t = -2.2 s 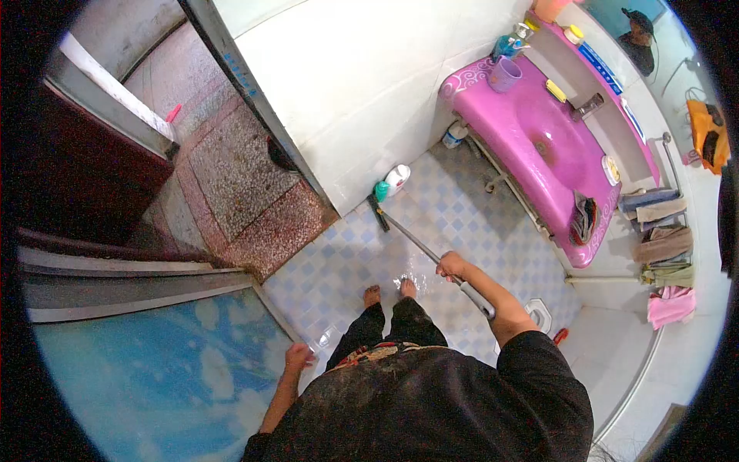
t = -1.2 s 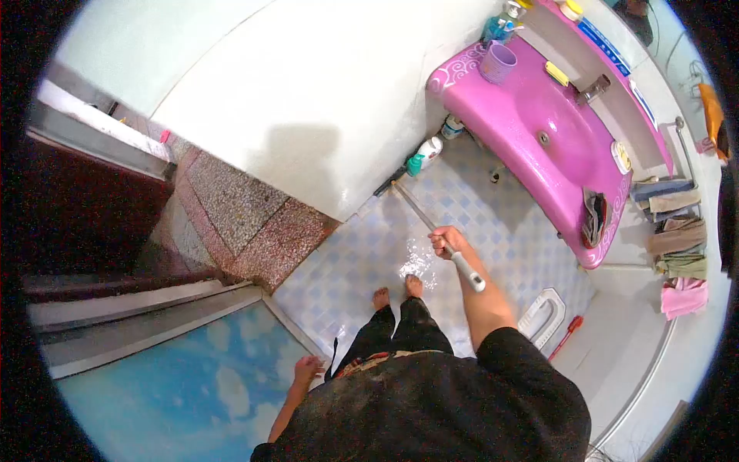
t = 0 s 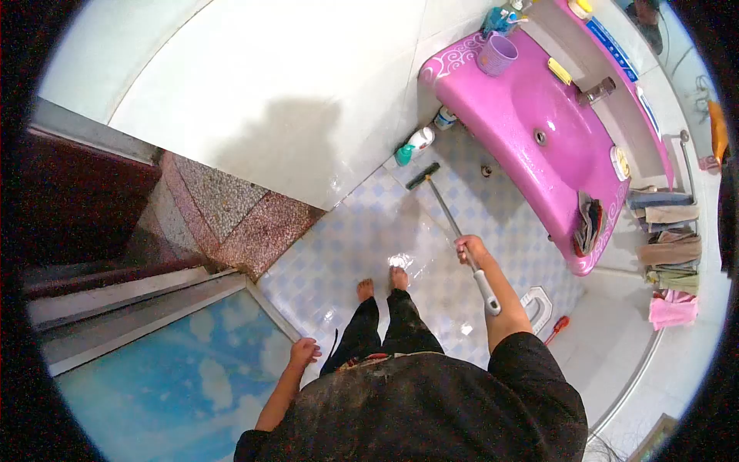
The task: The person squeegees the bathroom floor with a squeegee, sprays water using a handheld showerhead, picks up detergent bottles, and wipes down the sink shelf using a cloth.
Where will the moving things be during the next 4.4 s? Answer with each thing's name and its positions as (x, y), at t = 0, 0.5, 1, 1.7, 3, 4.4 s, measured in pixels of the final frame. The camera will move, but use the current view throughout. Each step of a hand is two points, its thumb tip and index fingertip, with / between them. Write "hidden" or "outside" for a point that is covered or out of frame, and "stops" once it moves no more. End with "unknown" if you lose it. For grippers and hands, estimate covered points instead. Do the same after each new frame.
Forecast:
long-handled floor squeegee: (456, 230) (403, 251) (482, 316) (449, 316) (432, 420) (448, 427)
left hand: (313, 345)/(314, 342) (306, 349)/(305, 348) (312, 335)/(313, 331) (314, 339)/(313, 340) (372, 447)/(370, 443) outside
right hand: (459, 241)/(461, 244) (404, 261)/(407, 265) (478, 327)/(477, 330) (444, 331)/(448, 337) (437, 430)/(444, 431) (463, 429)/(469, 428)

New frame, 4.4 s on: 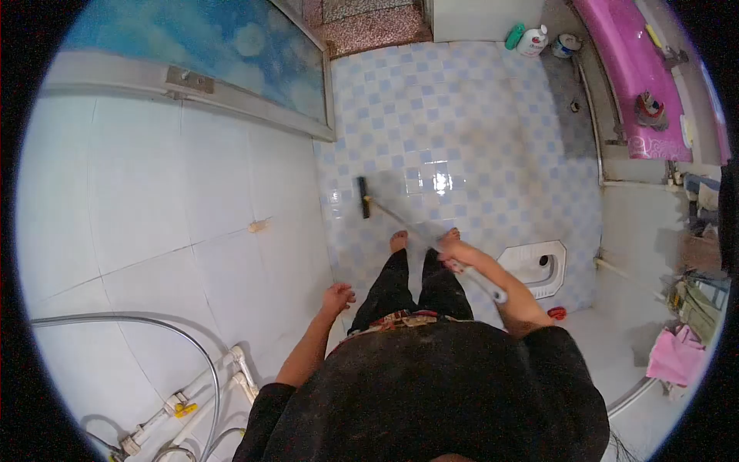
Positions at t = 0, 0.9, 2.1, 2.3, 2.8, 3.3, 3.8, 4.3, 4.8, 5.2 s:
long-handled floor squeegee: (427, 238) (542, 175) (540, 292) (515, 218) (535, 273) (558, 200) (548, 73) (587, 216) (554, 296) (563, 228)
left hand: (348, 292)/(350, 287) (366, 269)/(369, 268) (380, 236)/(383, 231) (378, 222)/(381, 216) (373, 202)/(375, 199) (373, 184)/(376, 181) (408, 168)/(406, 169) (434, 140)/(435, 139) (400, 137)/(399, 141) (408, 121)/(409, 121)
right hand: (441, 258)/(449, 262) (538, 183)/(539, 191) (528, 308)/(527, 317) (505, 228)/(506, 238) (530, 300)/(525, 307) (552, 220)/(553, 232) (546, 81)/(550, 85) (588, 246)/(582, 245) (542, 301)/(542, 305) (547, 238)/(547, 245)

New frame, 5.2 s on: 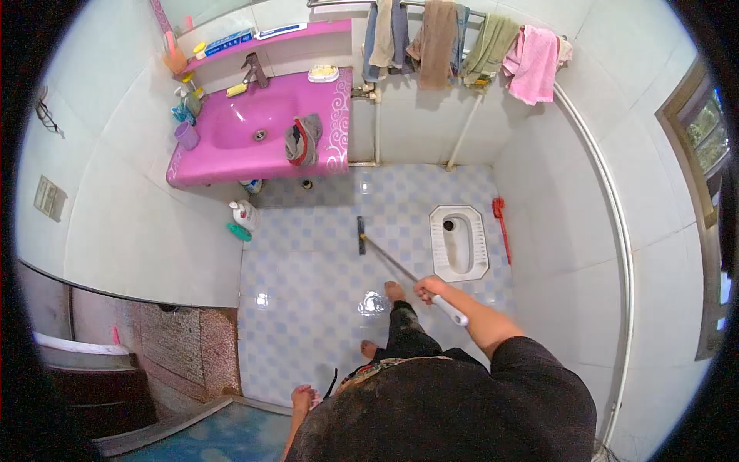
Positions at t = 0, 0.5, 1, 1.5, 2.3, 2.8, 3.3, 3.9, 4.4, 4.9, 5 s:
long-handled floor squeegee: (406, 271) (398, 237) (384, 207) (385, 210) (371, 165) (375, 172) (369, 166) (370, 168) (387, 163) (410, 168) (407, 175)
left hand: (309, 388)/(309, 386) (328, 377)/(326, 376) (388, 230)/(392, 234) (404, 246)/(398, 249) (397, 205)/(393, 209) (403, 195)/(399, 198) (400, 190)/(397, 191) (403, 178)/(399, 179) (425, 200)/(419, 203) (427, 201)/(425, 205) (421, 201)/(420, 205)
right hand: (414, 289)/(420, 290) (402, 249)/(405, 252) (383, 236)/(386, 237) (376, 223)/(375, 226) (368, 175)/(369, 178) (374, 188)/(375, 191) (367, 182)/(370, 185) (358, 170)/(361, 174) (386, 168)/(390, 170) (409, 180)/(410, 183) (403, 192)/(405, 195)

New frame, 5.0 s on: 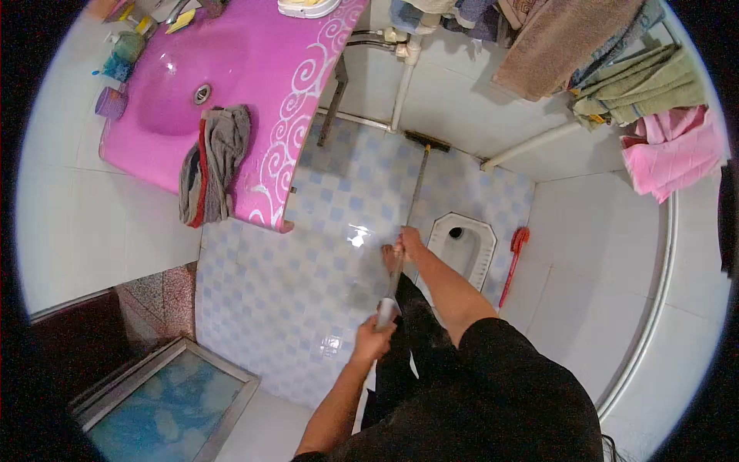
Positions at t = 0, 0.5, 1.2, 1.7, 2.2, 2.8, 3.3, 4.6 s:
long-handled floor squeegee: (408, 222) (450, 243) (452, 260) (438, 256) (471, 243) (470, 246) (476, 280) (417, 274)
left hand: (396, 321)/(394, 320) (429, 340)/(423, 330) (414, 396)/(409, 381) (419, 389)/(409, 376) (477, 339)/(468, 329) (462, 347)/(457, 335) (440, 386)/(432, 381) (424, 388)/(411, 385)
right hand: (399, 224)/(400, 232) (445, 237)/(446, 246) (435, 293)/(437, 300) (425, 286)/(427, 293) (465, 250)/(471, 255) (460, 260)/(462, 268) (453, 297)/(453, 303) (406, 289)/(409, 293)

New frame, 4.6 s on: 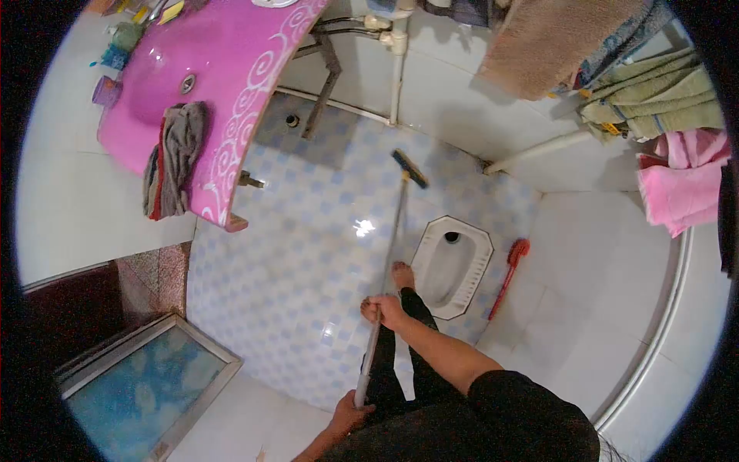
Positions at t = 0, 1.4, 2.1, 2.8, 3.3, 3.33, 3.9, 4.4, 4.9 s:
long-handled floor squeegee: (385, 283) (368, 233) (370, 241) (350, 224) (317, 183) (324, 187) (306, 180) (291, 222) (314, 227)
left hand: (373, 403)/(362, 397) (396, 369)/(387, 365) (400, 404)/(395, 403) (382, 345)/(375, 341) (358, 255)/(352, 257) (366, 268)/(360, 270) (348, 252)/(341, 250) (354, 338)/(348, 335) (348, 341)/(342, 337)
right hand: (373, 298)/(375, 302) (363, 247)/(370, 253) (357, 283)/(366, 281) (354, 241)/(357, 242) (311, 182)/(316, 189) (319, 190)/(324, 197) (303, 185)/(306, 189) (296, 260)/(300, 254) (313, 257)/(317, 255)

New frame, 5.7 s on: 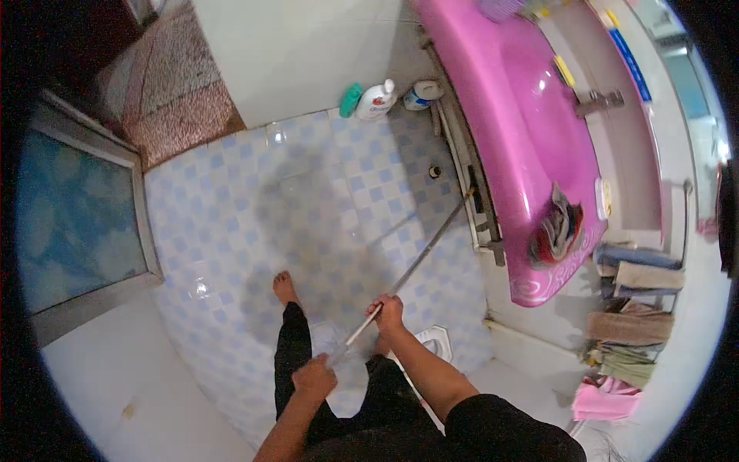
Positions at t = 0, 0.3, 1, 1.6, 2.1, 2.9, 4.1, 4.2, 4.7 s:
long-handled floor squeegee: (406, 275) (373, 245) (377, 172) (389, 135) (371, 139) (371, 168) (387, 189) (384, 189) (386, 215)
left hand: (332, 372)/(325, 362) (312, 335)/(307, 327) (329, 222)/(327, 211) (354, 187)/(353, 174) (334, 200)/(333, 185) (280, 258)/(287, 245) (345, 251)/(348, 235) (336, 257)/(339, 245) (278, 286)/(288, 277)
right hand: (384, 296)/(384, 299) (375, 251)/(375, 255) (386, 180)/(388, 182) (400, 136)/(403, 142) (385, 137)/(386, 143) (370, 175)/(369, 179) (393, 194)/(394, 197) (392, 200)/(393, 203) (376, 224)/(376, 227)

